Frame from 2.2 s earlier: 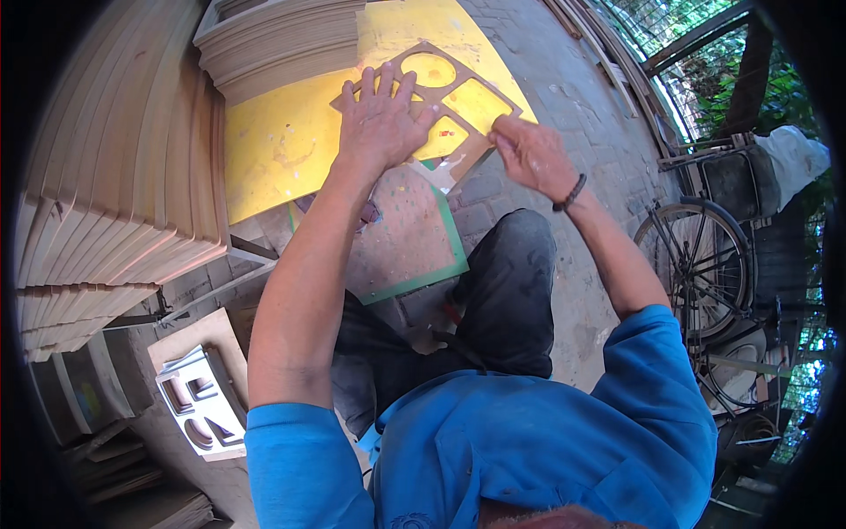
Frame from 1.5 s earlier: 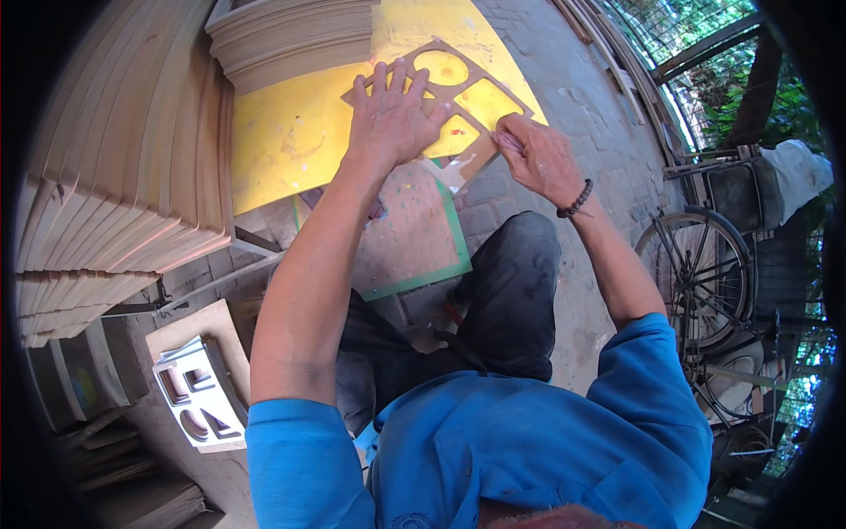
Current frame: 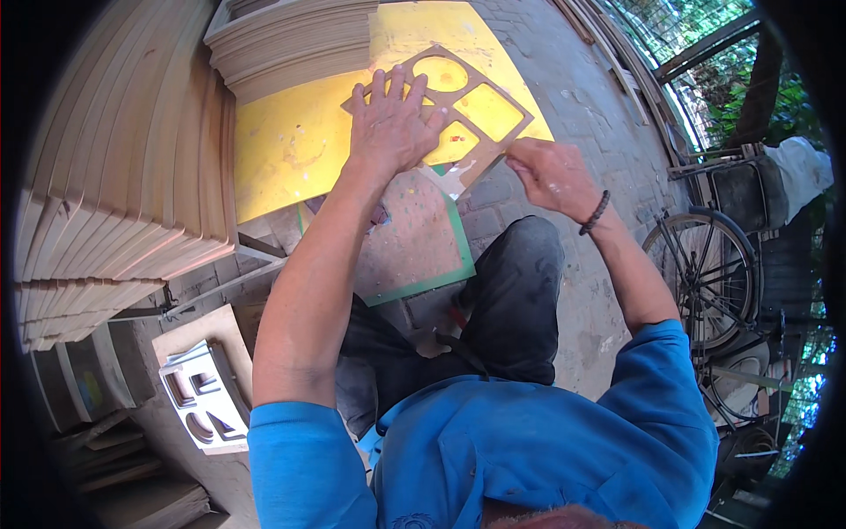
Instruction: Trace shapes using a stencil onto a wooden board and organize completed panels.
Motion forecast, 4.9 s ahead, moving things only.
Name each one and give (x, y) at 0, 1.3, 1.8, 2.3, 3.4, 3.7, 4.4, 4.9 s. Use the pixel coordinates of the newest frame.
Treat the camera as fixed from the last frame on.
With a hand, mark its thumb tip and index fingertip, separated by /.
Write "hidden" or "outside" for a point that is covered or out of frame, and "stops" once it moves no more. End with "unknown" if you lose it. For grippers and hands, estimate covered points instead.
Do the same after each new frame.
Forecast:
small folded purple sandpaper: (510, 159) (495, 87) (495, 88) (492, 83) (522, 105) (493, 82) (513, 96) (473, 78)
right hand: (513, 155)/(517, 149) (502, 94)/(500, 88) (497, 90)/(496, 87) (495, 86)/(496, 83) (511, 98)/(513, 98) (493, 81)/(497, 82) (511, 94)/(512, 93) (468, 84)/(471, 82)

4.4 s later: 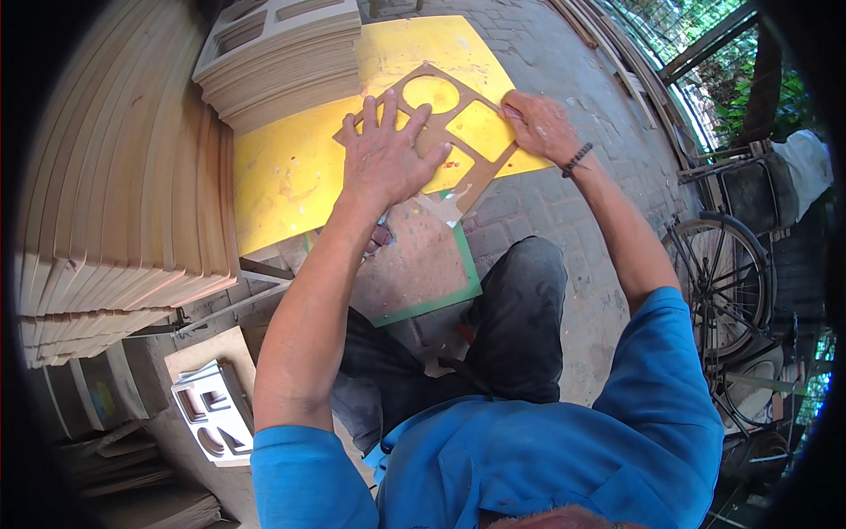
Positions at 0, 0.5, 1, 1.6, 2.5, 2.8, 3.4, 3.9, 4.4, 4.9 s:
small folded purple sandpaper: (510, 112) (468, 97) (463, 106) (461, 108) (427, 63) (422, 65) (443, 49) (439, 60) (461, 41) (493, 85)
right hand: (508, 111)/(509, 110) (463, 103)/(467, 100) (460, 108)/(464, 106) (463, 100)/(467, 95) (429, 67)/(431, 64) (426, 68)/(427, 65) (447, 44)/(448, 39) (435, 59)/(436, 57) (452, 39)/(461, 44) (481, 85)/(488, 86)

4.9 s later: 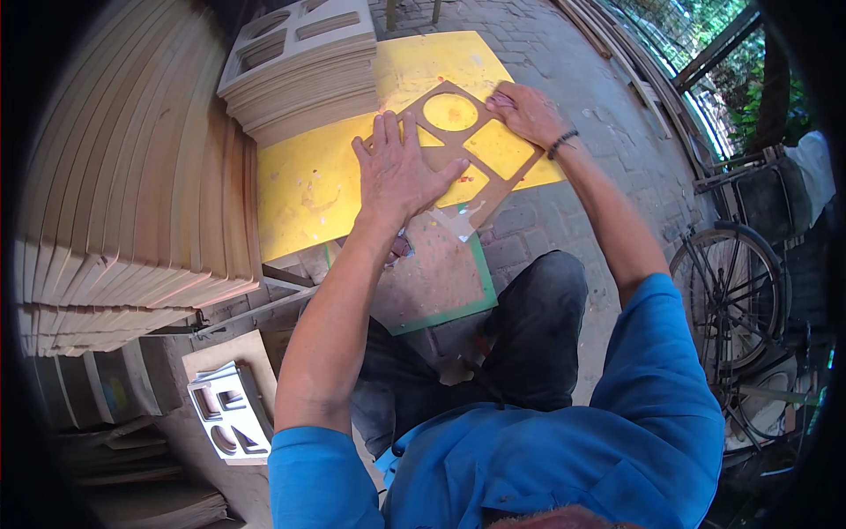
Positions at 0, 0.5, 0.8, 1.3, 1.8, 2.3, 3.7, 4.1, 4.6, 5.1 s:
brown panel with shape cutouts: (449, 145) (444, 147) (443, 147) (446, 146) (446, 152) (444, 149) (442, 164) (430, 182) (414, 186) (416, 188)
small folded purple sandpaper: (501, 101) (531, 138) (528, 125) (468, 105) (452, 133) (458, 115) (545, 193) (561, 197) (483, 148) (486, 144)
left hand: (457, 167)/(402, 115) (459, 162)/(402, 114) (455, 164)/(401, 115) (456, 162)/(403, 115) (461, 165)/(406, 115) (464, 166)/(409, 114) (459, 160)/(421, 163) (440, 163)/(422, 171) (426, 152)/(402, 119) (427, 155)/(408, 121)
right hand: (490, 101)/(496, 101) (530, 136)/(541, 136) (521, 124)/(532, 127) (463, 108)/(473, 107) (444, 129)/(458, 128) (455, 113)/(469, 112) (531, 187)/(539, 185) (544, 190)/(549, 190) (480, 147)/(491, 144) (478, 144)/(490, 143)

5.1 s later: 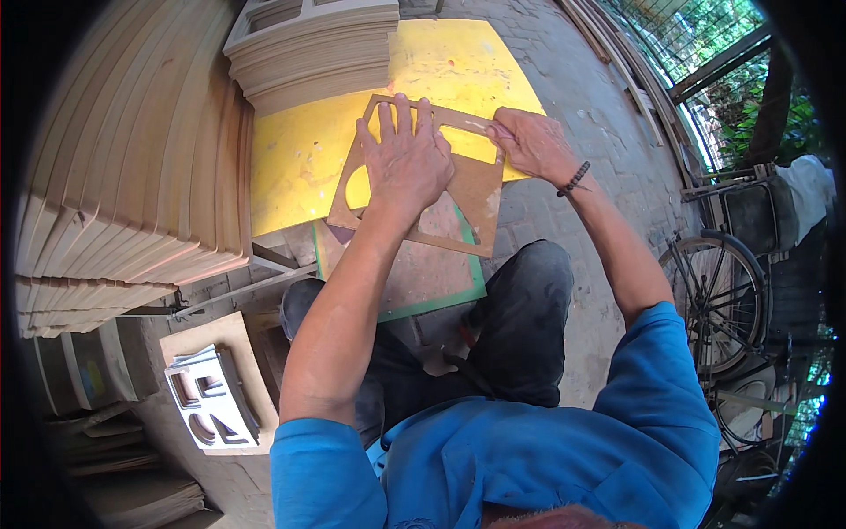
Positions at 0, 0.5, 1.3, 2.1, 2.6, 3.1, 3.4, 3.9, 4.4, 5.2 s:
small folded purple sandpaper: (498, 131) (504, 129) (505, 128) (501, 118) (503, 140) (516, 138) (509, 144) (510, 137) stops
right hand: (491, 129)/(502, 130) (499, 127)/(510, 126) (494, 126)/(507, 124) (495, 116)/(511, 120) (495, 140)/(514, 147) (510, 137)/(529, 148) (505, 142)/(520, 150) (506, 136)/(522, 146) (505, 132)/(520, 139) (507, 133)/(522, 139)

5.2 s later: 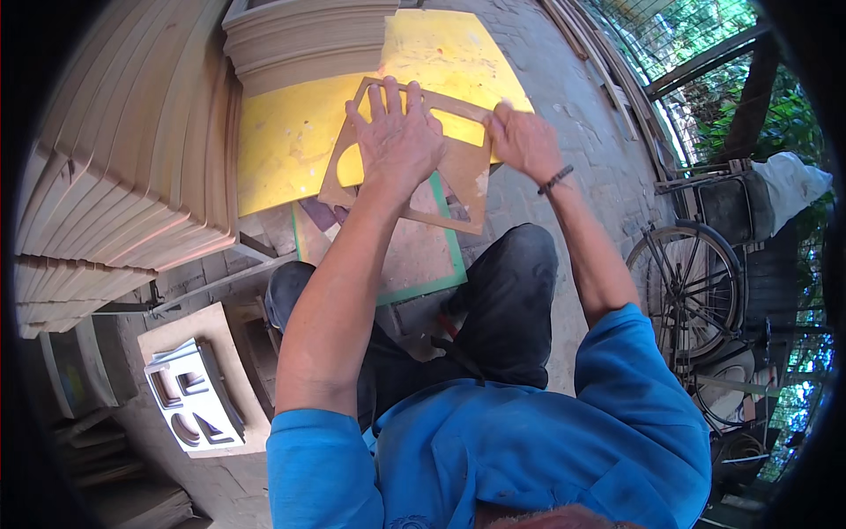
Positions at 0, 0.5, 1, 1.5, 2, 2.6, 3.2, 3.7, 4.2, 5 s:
brown panel with shape cutouts: (411, 148) (410, 148) (411, 149) (411, 148) (416, 147) (407, 147) (410, 146) (413, 145) (411, 150) (333, 136)
small folded purple sandpaper: (493, 123) (490, 144) (489, 110) (489, 106) (501, 97) (456, 214) (478, 188) (499, 98) (508, 259) (456, 292)
right hand: (488, 119)/(502, 125) (484, 152)/(497, 159) (488, 107)/(498, 111) (487, 103)/(499, 108) (497, 93)/(506, 99) (462, 203)/(473, 201) (472, 196)/(483, 193) (497, 96)/(507, 100) (496, 256)/(497, 260) (452, 292)/(458, 288)

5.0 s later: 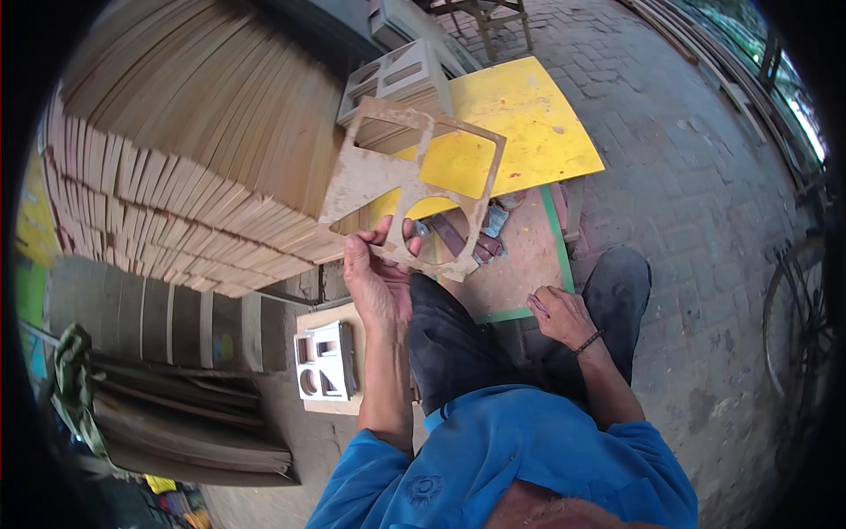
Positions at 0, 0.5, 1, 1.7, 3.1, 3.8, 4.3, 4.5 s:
brown panel with shape cutouts: (412, 183) (376, 222) (361, 295) (468, 282) (512, 84) stops
small folded purple sandpaper: (538, 304) (537, 305) (537, 310) (554, 352) (589, 98) (559, 287) (547, 270) (549, 277)
left hand: (346, 239)/(370, 235) (322, 294)/(342, 284) (307, 359)/(325, 352) (445, 340)/(448, 335) (447, 327)/(453, 315) (368, 334)/(368, 326) (355, 384)/(337, 386) (356, 386)/(338, 386)
right hand: (534, 303)/(541, 301) (530, 304)/(540, 301) (530, 308)/(541, 305) (545, 325)/(528, 314) (559, 69)/(565, 80) (537, 287)/(535, 278) (547, 273)/(547, 266) (549, 279)/(549, 273)

